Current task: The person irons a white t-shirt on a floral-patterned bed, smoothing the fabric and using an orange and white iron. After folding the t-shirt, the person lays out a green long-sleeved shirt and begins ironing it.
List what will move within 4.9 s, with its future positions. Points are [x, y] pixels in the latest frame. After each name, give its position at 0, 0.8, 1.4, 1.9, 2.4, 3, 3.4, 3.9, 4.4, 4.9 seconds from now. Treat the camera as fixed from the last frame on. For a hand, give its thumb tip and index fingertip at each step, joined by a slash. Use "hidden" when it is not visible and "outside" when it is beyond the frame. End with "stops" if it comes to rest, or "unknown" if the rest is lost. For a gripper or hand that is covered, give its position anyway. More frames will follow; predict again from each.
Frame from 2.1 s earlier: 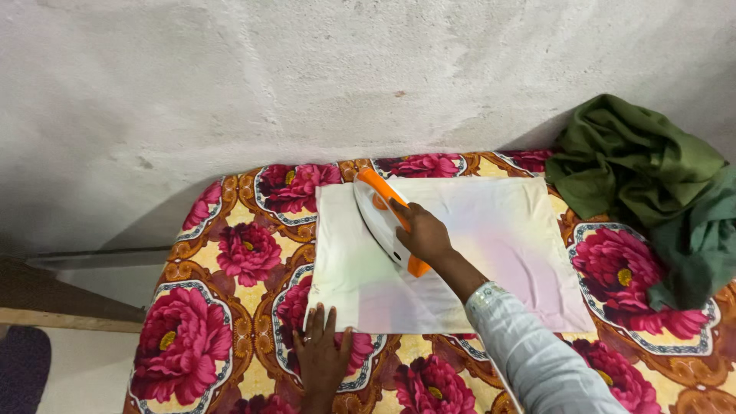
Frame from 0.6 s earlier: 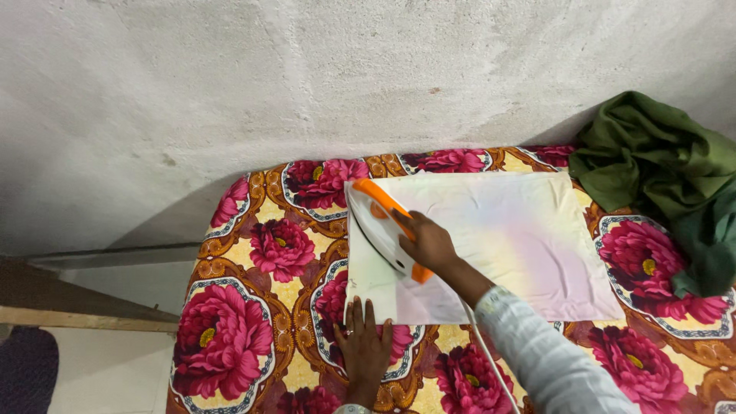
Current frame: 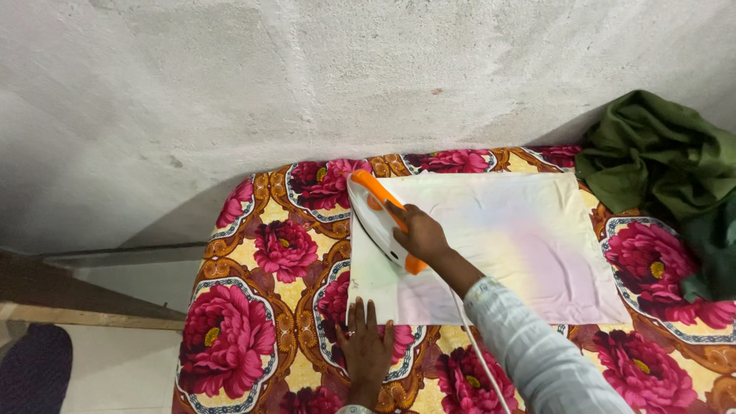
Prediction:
orange and white iron: [384, 222] [383, 199] [413, 287] [398, 279] [401, 316] [393, 310] [393, 306] [383, 284] [379, 257] [381, 239]
left hand: [389, 323]/[367, 303] [390, 325]/[368, 305] [389, 325]/[362, 304] [388, 329]/[361, 306] [382, 357]/[360, 330] stops
right hand: [398, 233]/[390, 202] [389, 205]/[384, 176] [435, 308]/[432, 273] [417, 299]/[412, 263] [420, 339]/[412, 303] [411, 332]/[402, 298] [406, 328]/[398, 291] [394, 301]/[390, 267] [387, 271]/[382, 237] [390, 250]/[389, 218]

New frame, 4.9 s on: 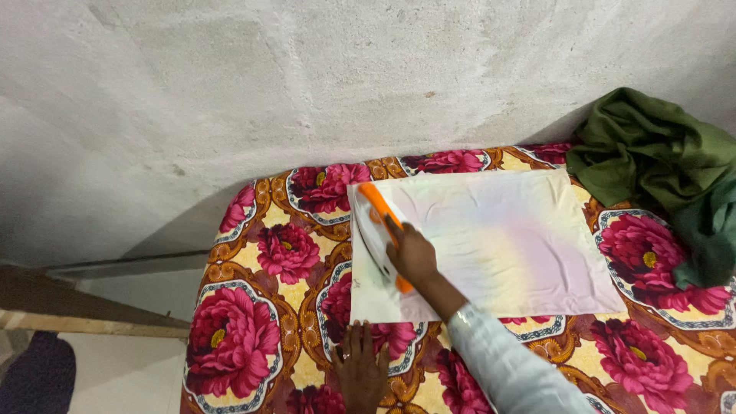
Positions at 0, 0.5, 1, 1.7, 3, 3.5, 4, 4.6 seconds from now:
orange and white iron: [382, 236] [416, 269] [416, 236] [435, 213] [504, 267] [508, 238] [553, 246] [587, 288]
right hand: [392, 246]/[389, 216] [429, 287]/[431, 254] [425, 248]/[425, 217] [443, 224]/[448, 192] [515, 284]/[525, 251] [515, 247]/[524, 215] [560, 259]/[577, 228] [595, 306]/[615, 274]

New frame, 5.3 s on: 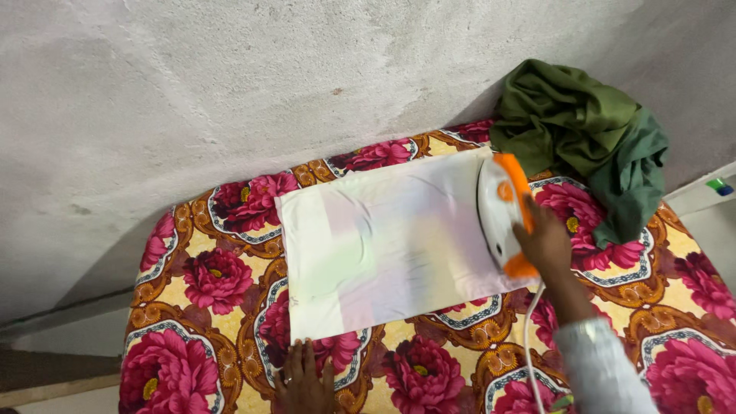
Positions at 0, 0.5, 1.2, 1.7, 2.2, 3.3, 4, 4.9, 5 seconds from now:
orange and white iron: [507, 215] [505, 225] [502, 249] [521, 232] [547, 215] [630, 312] [607, 311] stops
folded white pastel t-shirt: [401, 240] [401, 240] [401, 240] [401, 240] [401, 240] [405, 236] [404, 243] [391, 251] [374, 259]
left hand: [330, 360]/[306, 339] [433, 283]/[419, 255] [436, 273]/[421, 247] [436, 271]/[421, 247] [434, 273]/[419, 247] [327, 295]/[300, 290] [303, 300]/[306, 295] [244, 315]/[254, 300] [208, 339]/[219, 320]
right hand: [515, 228]/[529, 197] [505, 232]/[518, 200] [498, 264]/[506, 232] [509, 245]/[519, 211] [534, 223]/[554, 192] [664, 324]/[684, 318] [526, 268]/[532, 269] [540, 164]/[538, 156] [535, 140]/[532, 131]

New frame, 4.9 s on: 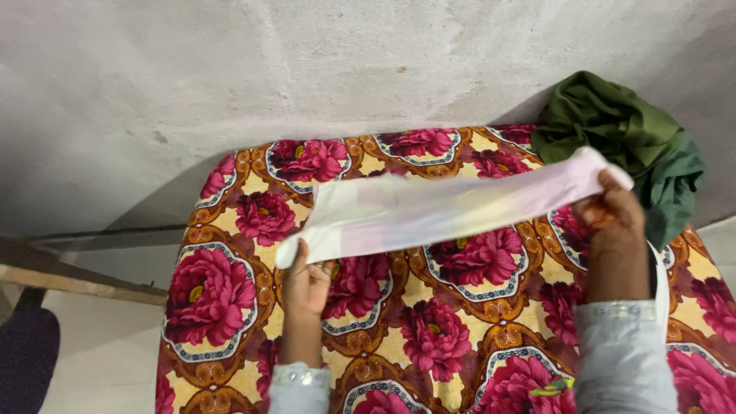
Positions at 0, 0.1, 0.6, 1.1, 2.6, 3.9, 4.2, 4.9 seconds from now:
folded white pastel t-shirt: [443, 210] [433, 209] [242, 245] [222, 260] [237, 256] stops
olive green long-sleeved shirt: [604, 122] [604, 122] [604, 122] [604, 122] [604, 122] [587, 118] [518, 188] [439, 300]
left hand: [299, 244]/[306, 236] [271, 253]/[279, 242] [44, 405]/[67, 373] [153, 376]/[163, 366] [343, 333]/[318, 311] [461, 273]/[444, 253] [417, 244]/[421, 234] [425, 316]/[420, 289]
right hand: [595, 161]/[593, 154] [597, 134]/[595, 127] [360, 61]/[357, 61] [283, 115]/[285, 117] [355, 304]/[368, 270] [592, 117]/[608, 102] [494, 259]/[499, 263] [488, 280]/[492, 272]

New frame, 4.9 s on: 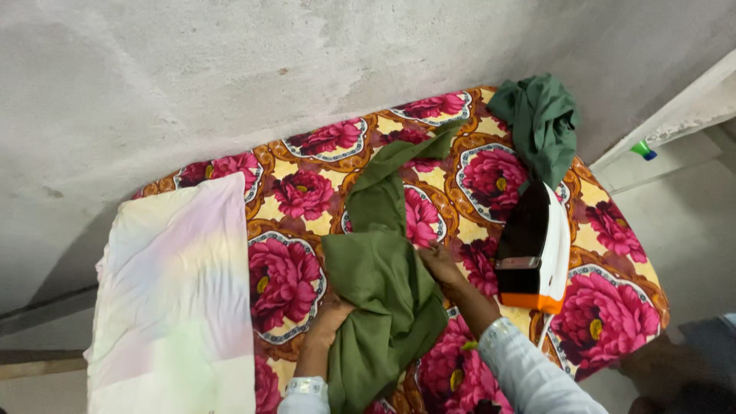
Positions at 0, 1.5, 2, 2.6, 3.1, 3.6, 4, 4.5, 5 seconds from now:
olive green long-sleeved shirt: [382, 282] [371, 312] [370, 318] [381, 335] [377, 336] [367, 326] [367, 324] [372, 379] [386, 359]
left hand: [360, 300]/[354, 276] [324, 276]/[317, 260] [336, 296]/[315, 276] [318, 293]/[316, 284] [296, 292]/[296, 262] [218, 266]/[219, 246] [211, 271]/[214, 250] [165, 336]/[176, 318] [164, 348]/[170, 333]
right hand: [420, 251]/[425, 243] [356, 338]/[359, 305] [357, 348]/[350, 320] [396, 398]/[387, 390] [417, 366]/[399, 331] [478, 243]/[479, 227] [526, 190]/[521, 185] [580, 296]/[579, 276] [605, 238]/[604, 234]

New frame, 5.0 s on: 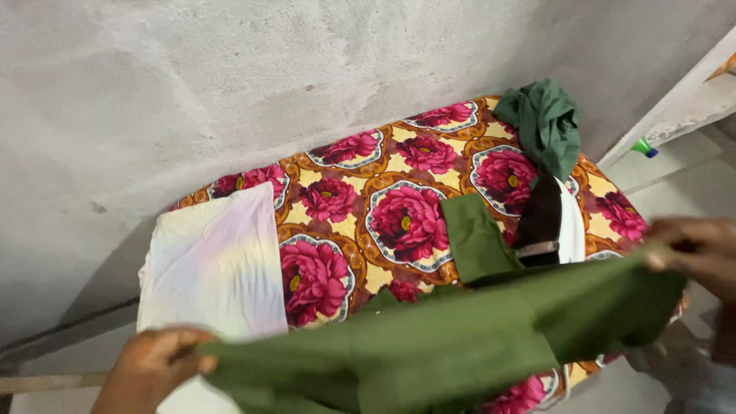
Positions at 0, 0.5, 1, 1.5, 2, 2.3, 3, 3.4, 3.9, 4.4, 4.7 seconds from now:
olive green long-sleeved shirt: [443, 339] [400, 255] [395, 255] [394, 248] [393, 241] [392, 236] [400, 254] [398, 257] [390, 256] [386, 253] [383, 253]
left hand: [213, 357]/[217, 344] [286, 200]/[284, 202] [290, 202]/[286, 202] [336, 181]/[328, 181] [352, 177]/[339, 168] [353, 197]/[347, 187] [354, 327]/[345, 325] [347, 336]/[352, 330] [182, 368]/[202, 337] [110, 344]/[98, 337] [102, 305]/[99, 316]
right hand: [623, 237]/[622, 235] [449, 149]/[457, 152] [436, 157]/[445, 160] [389, 164]/[398, 158] [379, 172]/[383, 157] [377, 179]/[382, 165] [369, 292]/[372, 292] [372, 280]/[366, 285] [321, 289]/[316, 282] [306, 286]/[314, 260] [316, 301]/[308, 279]

